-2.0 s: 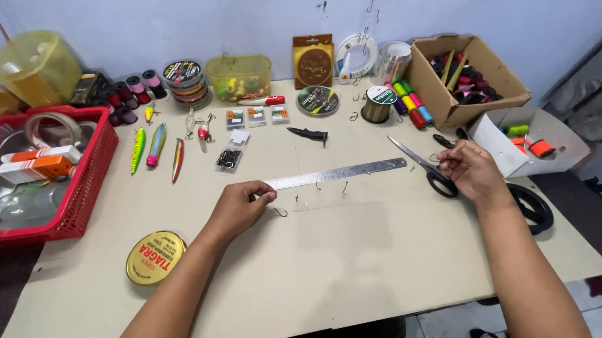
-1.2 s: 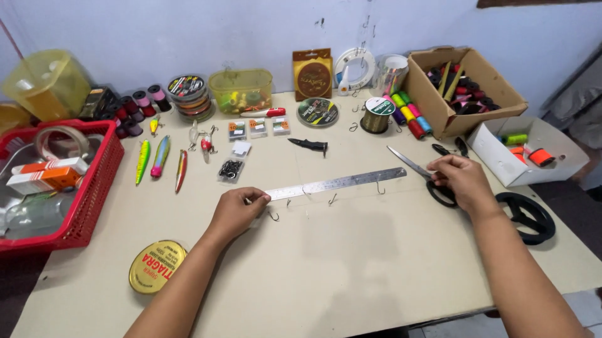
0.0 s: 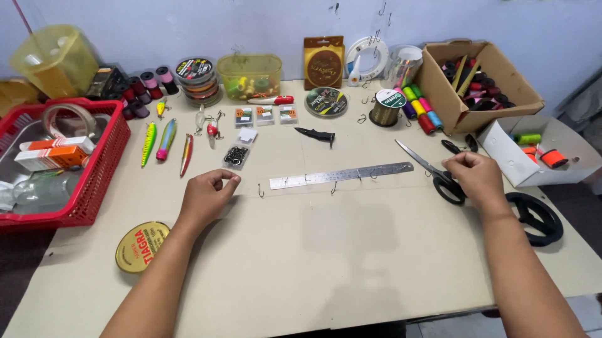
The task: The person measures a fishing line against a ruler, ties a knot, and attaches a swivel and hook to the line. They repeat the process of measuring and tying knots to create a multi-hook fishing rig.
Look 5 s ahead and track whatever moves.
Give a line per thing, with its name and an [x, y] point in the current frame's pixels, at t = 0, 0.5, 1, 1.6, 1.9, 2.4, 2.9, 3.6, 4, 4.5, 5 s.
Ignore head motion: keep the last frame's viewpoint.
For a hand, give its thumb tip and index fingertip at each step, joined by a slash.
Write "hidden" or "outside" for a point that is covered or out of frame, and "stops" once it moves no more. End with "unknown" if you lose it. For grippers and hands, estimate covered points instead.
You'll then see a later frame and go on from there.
clear fishing line with multiple hooks: [335, 187] [339, 193] [345, 187] [341, 191] [324, 189] [303, 188] [299, 160] [269, 167] [252, 150] [229, 120] [213, 89]
gold Tiagra line spool: [143, 247] [143, 247] [143, 247] [143, 247] [143, 247] [143, 247] [144, 217] [174, 212] [179, 218] [184, 215] [189, 216]
left hand: [236, 179]/[237, 182] [222, 187]/[222, 190] [220, 177]/[219, 181] [222, 183]/[221, 186] [228, 184]/[229, 189] [220, 184]/[225, 180] [247, 96]/[250, 99] [252, 20]/[245, 25] outside/[221, 1] outside outside
right hand: [444, 163]/[448, 170] [460, 167]/[457, 170] [471, 169]/[470, 172] [480, 170]/[477, 155] [358, 164]/[352, 158] [316, 190]/[313, 190] [323, 171]/[318, 175] [317, 197]/[313, 184] [289, 185]/[290, 151] [259, 172]/[259, 173] [245, 139]/[243, 137]

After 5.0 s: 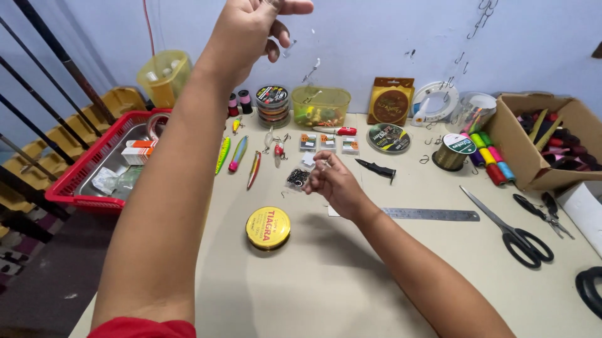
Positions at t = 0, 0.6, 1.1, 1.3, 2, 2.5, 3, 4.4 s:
clear fishing line with multiple hooks: [306, 117] [334, 145] [344, 153] [354, 176] [391, 219] [379, 217] [391, 216] [385, 217]
left hand: outside/[299, 6] [285, 20]/[299, 29] [294, 40]/[292, 49] [292, 73]/[294, 84] [334, 186]/[333, 193] [329, 194]/[331, 198] [311, 188]/[319, 172] [327, 204]/[331, 203]
right hand: [318, 164]/[316, 161] [367, 202]/[357, 198] [389, 207]/[380, 215] [434, 197]/[422, 199] [445, 176]/[447, 166] [367, 208]/[360, 214] [387, 208]/[381, 214] [382, 211]/[378, 213]

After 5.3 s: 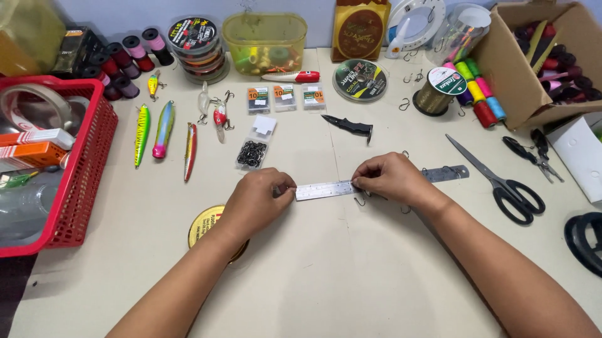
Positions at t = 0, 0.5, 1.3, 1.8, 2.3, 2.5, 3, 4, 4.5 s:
left hand: [289, 191]/[292, 187] [288, 192]/[290, 192] [290, 190]/[290, 192] [290, 191]/[290, 194] [291, 191]/[289, 194] [291, 191]/[289, 194] [291, 190]/[291, 194] [291, 188]/[293, 190] [304, 164]/[308, 159]
right hand: [359, 183]/[354, 182] [357, 185]/[354, 183] [357, 185]/[354, 183] [356, 185]/[356, 183] [355, 184]/[355, 183] [354, 183]/[355, 183] [354, 182]/[355, 184] [356, 183]/[356, 183] [378, 158]/[373, 151]

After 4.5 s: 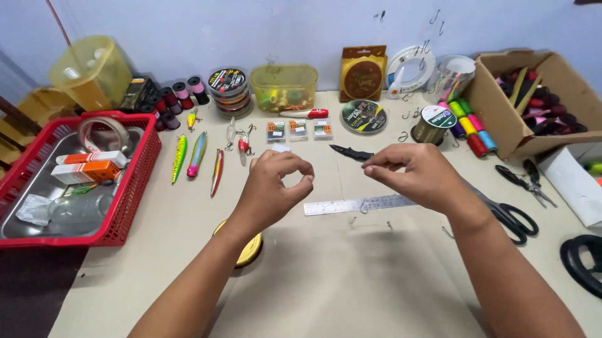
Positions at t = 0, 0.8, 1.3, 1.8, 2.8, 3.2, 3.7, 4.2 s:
clear fishing line with multiple hooks: [365, 207] [343, 213] [339, 214] [339, 221] stops
left hand: [310, 177]/[314, 174] [337, 166]/[338, 159] [338, 175]/[342, 171] [341, 171]/[344, 171] [340, 169]/[345, 170] [333, 167]/[334, 168] [338, 174]/[340, 173] [335, 177]/[338, 175]
right hand: [369, 172]/[365, 168] [347, 167]/[343, 159] [342, 176]/[338, 170] [341, 166]/[339, 168] [345, 171]/[343, 167] [344, 171]/[340, 167] [351, 177]/[347, 175] [344, 172]/[337, 173]

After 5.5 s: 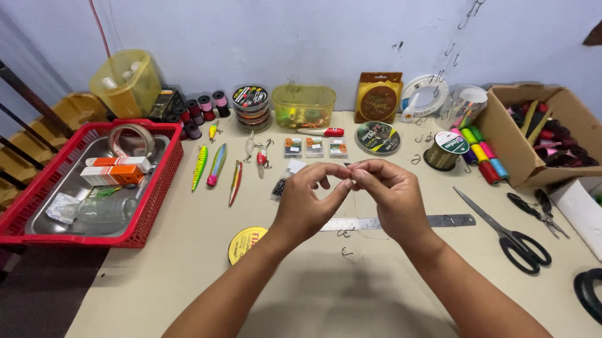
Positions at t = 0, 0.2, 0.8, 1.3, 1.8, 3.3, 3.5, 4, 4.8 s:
clear fishing line with multiple hooks: [350, 226] [348, 223] [335, 214] [330, 210] [336, 221] [349, 204] stops
left hand: [349, 183]/[350, 173] [340, 173]/[344, 164] [323, 166]/[325, 169] [314, 162]/[316, 162] [281, 191]/[286, 192] [338, 157]/[337, 149] [337, 155]/[335, 148] [340, 158]/[339, 149] [340, 161]/[345, 155]
right hand: [354, 171]/[352, 168] [346, 178]/[345, 177] [327, 182]/[323, 182] [320, 178]/[317, 179] [340, 196]/[340, 201] [352, 153]/[354, 150] [349, 155]/[349, 154] [352, 157]/[350, 155] [353, 164]/[349, 156]

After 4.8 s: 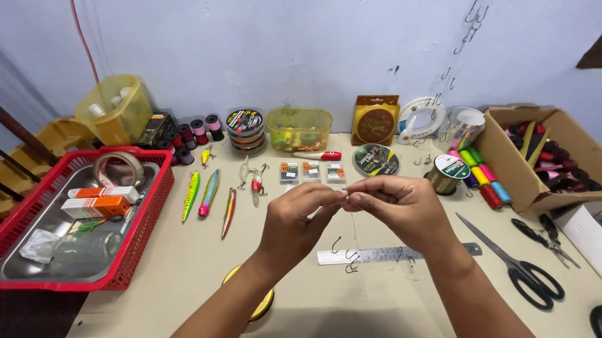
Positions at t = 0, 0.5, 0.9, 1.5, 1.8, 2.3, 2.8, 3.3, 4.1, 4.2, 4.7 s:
clear fishing line with multiple hooks: [353, 249] [352, 249] [349, 248] [351, 249] [350, 246] [367, 246] [374, 247] [372, 247] [372, 247] [370, 248] [362, 247]
small dark fishing hook: [345, 193] [345, 192] [342, 188] [345, 193] [340, 196] hidden hidden hidden hidden hidden [354, 212]
left hand: [340, 199]/[346, 193] [341, 196]/[341, 185] [337, 189]/[340, 188] [345, 195]/[347, 189] [342, 197]/[344, 194] [343, 214]/[350, 211] [358, 230]/[365, 228] [356, 230]/[362, 228] [360, 235]/[364, 232] [358, 231]/[363, 229] [349, 204]/[352, 201]
right hand: [353, 201]/[349, 191] [356, 191]/[350, 189] [348, 194]/[346, 192] [353, 189]/[350, 188] [358, 182]/[354, 181] [383, 221]/[383, 192] [383, 237]/[379, 232] [391, 235]/[386, 227] [385, 234]/[380, 231] [395, 220]/[394, 215] [363, 221]/[359, 212]

